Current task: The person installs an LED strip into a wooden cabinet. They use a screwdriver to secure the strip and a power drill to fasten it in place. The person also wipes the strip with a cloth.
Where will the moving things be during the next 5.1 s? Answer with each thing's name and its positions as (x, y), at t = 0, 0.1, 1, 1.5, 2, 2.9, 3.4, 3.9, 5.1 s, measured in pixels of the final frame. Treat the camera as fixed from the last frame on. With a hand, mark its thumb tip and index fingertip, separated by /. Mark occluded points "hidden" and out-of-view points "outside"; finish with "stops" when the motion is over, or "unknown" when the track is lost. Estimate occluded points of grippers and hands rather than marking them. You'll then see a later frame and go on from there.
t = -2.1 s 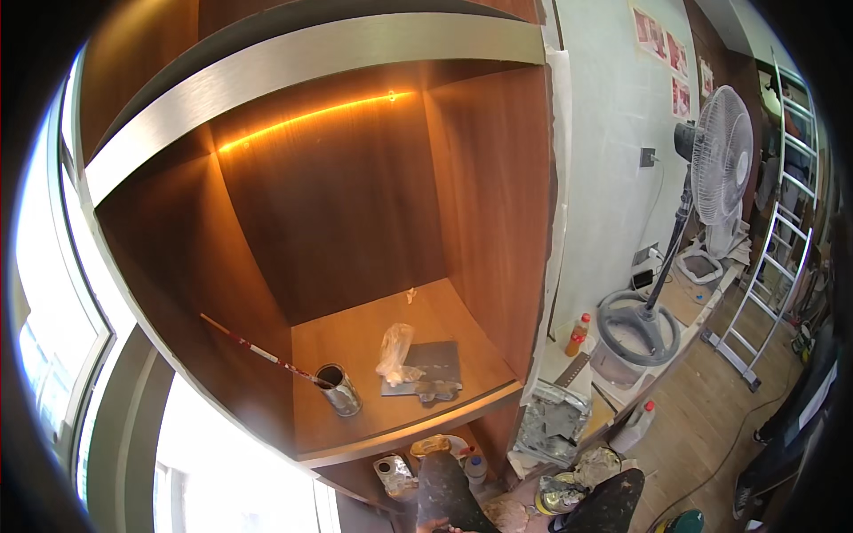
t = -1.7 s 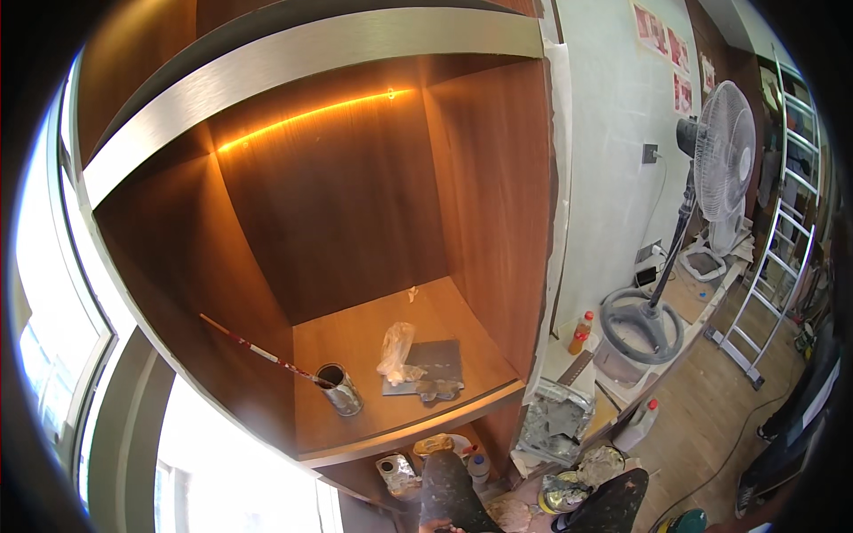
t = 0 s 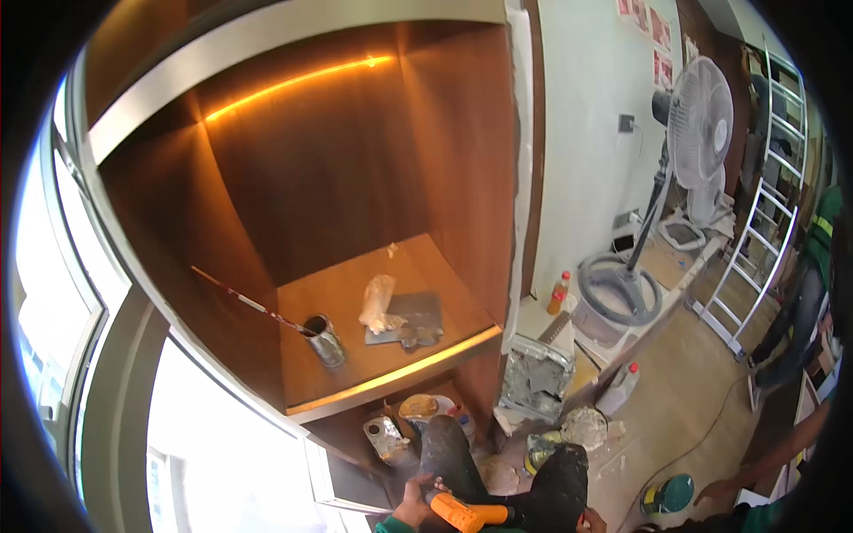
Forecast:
orange cordless drill: (465, 513) (459, 513) (476, 504) (504, 488) (519, 493) (504, 495) (508, 491) (527, 491) (539, 489)
left hand: (431, 476)/(435, 480) (426, 476)/(431, 480) (463, 450)/(462, 459) (554, 470)/(545, 472) (566, 476)/(562, 475) (550, 473)/(546, 475) (546, 450)/(543, 455) (547, 434)/(545, 441) (442, 483)/(424, 476)
right hand: (581, 519)/(584, 509) (573, 519)/(574, 503) (555, 497)/(582, 470) (565, 498)/(584, 473) (567, 495)/(598, 472) (566, 510)/(573, 495) (570, 514)/(571, 500) (571, 515)/(570, 509) (540, 491)/(534, 470)

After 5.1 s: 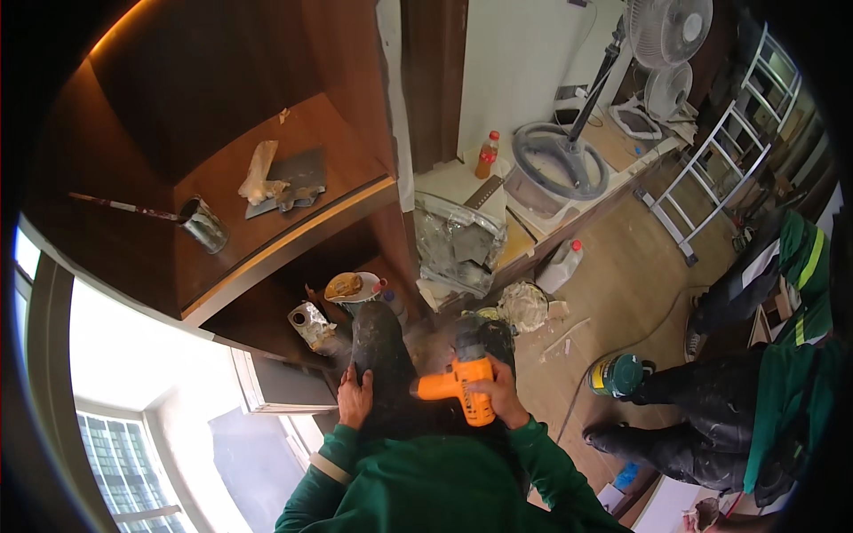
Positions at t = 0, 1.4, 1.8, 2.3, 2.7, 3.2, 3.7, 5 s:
orange cordless drill: (467, 382) (477, 234) (482, 239) (461, 242) stops
left hand: (372, 374)/(354, 366) (362, 403)/(362, 400) (363, 399)/(362, 399) (358, 402)/(359, 396) (350, 405)/(357, 394) (353, 401)/(365, 395) (352, 420)/(354, 414) (207, 215)/(184, 219)
right hand: (470, 384)/(462, 358) (442, 239)/(454, 232) (443, 247)/(457, 234) (449, 272)/(460, 258) (360, 366)/(360, 354) (374, 374)/(377, 362) (387, 372)/(381, 364) (408, 250)/(401, 233)

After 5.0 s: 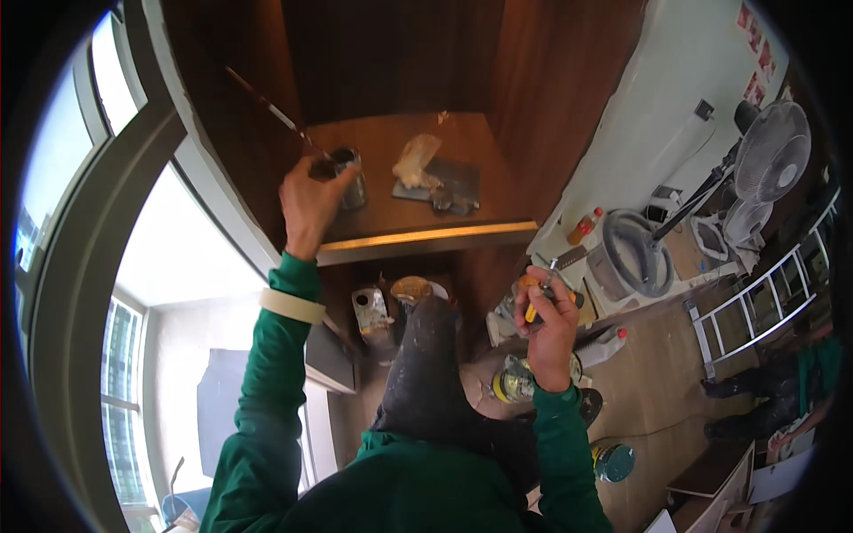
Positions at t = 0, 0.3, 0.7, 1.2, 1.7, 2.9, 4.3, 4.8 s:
small tin can with a paintbrush: (348, 180) (342, 181) (348, 287) (392, 353) hidden hidden hidden hidden
yellow and black screwdriver: (540, 296) (540, 336) (511, 385) (458, 360) hidden hidden (538, 148) outside
left hand: (355, 170)/(323, 160) (344, 171)/(323, 168) (344, 303)/(326, 270) (400, 356)/(390, 343) (421, 350)/(405, 341) (410, 345)/(399, 337) outside outside
right hand: (535, 288)/(530, 271) (541, 322)/(538, 309) (511, 365)/(513, 354) (454, 357)/(455, 343) (445, 365)/(446, 352) (450, 358)/(453, 346) (546, 127)/(526, 117) outside

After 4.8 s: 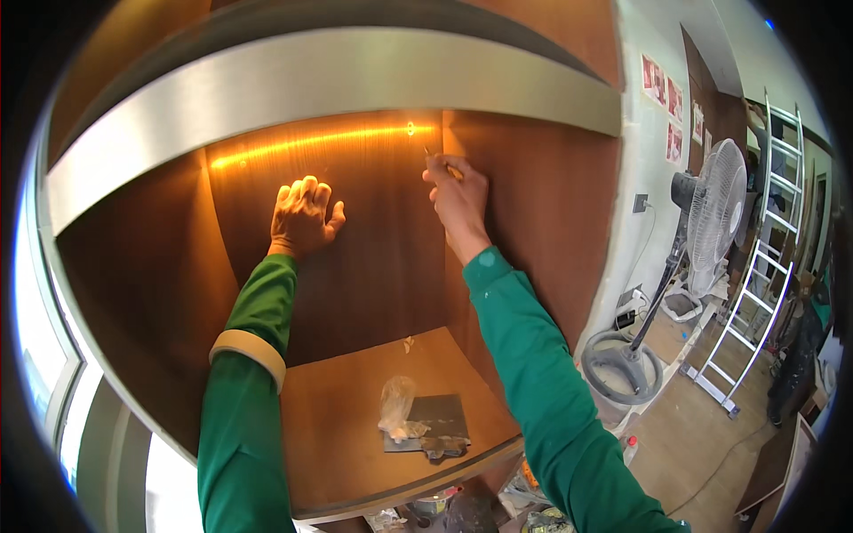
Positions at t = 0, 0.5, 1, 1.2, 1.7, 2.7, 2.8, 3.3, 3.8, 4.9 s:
yellow and black screwdriver: (443, 167) (425, 146) (434, 135) (425, 140) (432, 133) (418, 141) (437, 144) (428, 149) (426, 138) (431, 141)
left hand: (336, 203)/(320, 196) (337, 203)/(321, 195) (341, 201)/(325, 193) (338, 201)/(324, 193) (341, 199)/(327, 191) (401, 139)/(412, 138) (410, 142)/(421, 137) (406, 140)/(420, 135) (407, 142)/(417, 138) (402, 151)/(402, 135)
right hand: (430, 159)/(434, 161) (416, 137)/(420, 146) (425, 134)/(436, 144) (422, 132)/(427, 138) (424, 133)/(426, 136) (412, 146)/(428, 136) (422, 146)/(432, 146) (424, 153)/(432, 145) (427, 147)/(432, 136) (433, 155)/(438, 125)

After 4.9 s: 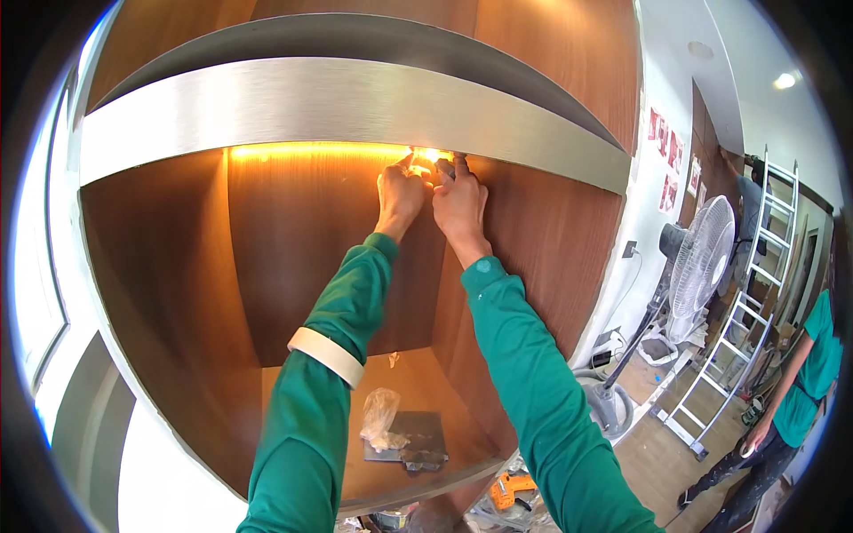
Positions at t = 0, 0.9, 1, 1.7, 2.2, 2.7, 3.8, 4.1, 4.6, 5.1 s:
yellow and black screwdriver: (445, 168) (441, 172) (443, 171) (433, 174) (496, 378) hidden hidden hidden hidden hidden
left hand: (415, 173)/(417, 157) (414, 178)/(418, 162) (414, 178)/(419, 164) (423, 165)/(428, 178) (410, 171)/(425, 176) (441, 208)/(450, 176) outside outside outside outside
right hand: (445, 181)/(454, 154) (437, 178)/(445, 159) (438, 177)/(446, 159) (429, 174)/(433, 164) (520, 394)/(513, 371) outside (551, 434)/(555, 437) (565, 432)/(567, 436) (519, 495)/(518, 495) (424, 415)/(429, 409)

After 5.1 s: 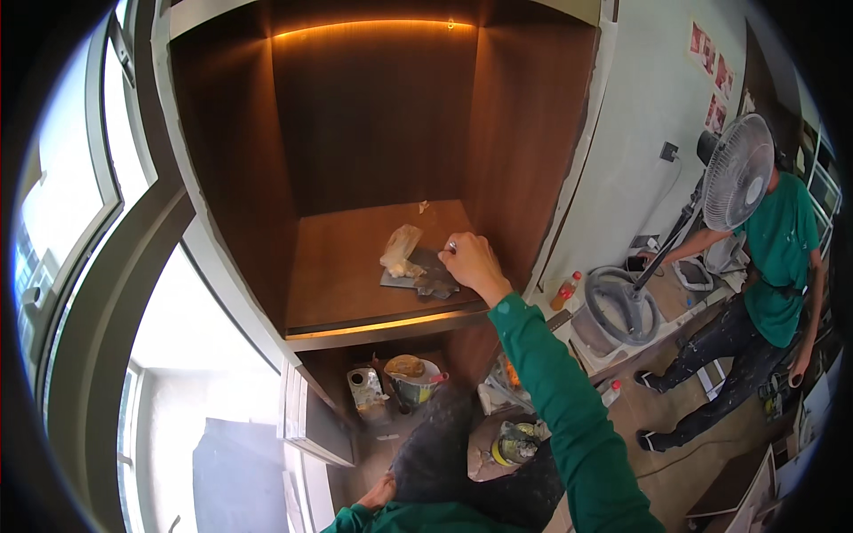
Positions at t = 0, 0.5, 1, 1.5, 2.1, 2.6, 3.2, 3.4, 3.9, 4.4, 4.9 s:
left hand: (392, 479)/(403, 482) (371, 470)/(374, 471) (534, 490)/(519, 475) (528, 487)/(518, 483) (533, 487)/(524, 487) (529, 481)/(517, 481) (530, 485)/(516, 481) (533, 484)/(518, 482) (529, 479)/(515, 477) (533, 478)/(518, 478) (534, 484)/(522, 485)
right hand: (444, 255)/(450, 251) (545, 436)/(548, 429) (536, 520)/(540, 513) (531, 515)/(527, 513) (523, 517)/(525, 508) (521, 517)/(523, 509) (524, 517)/(525, 512) (530, 517)/(530, 512) stops

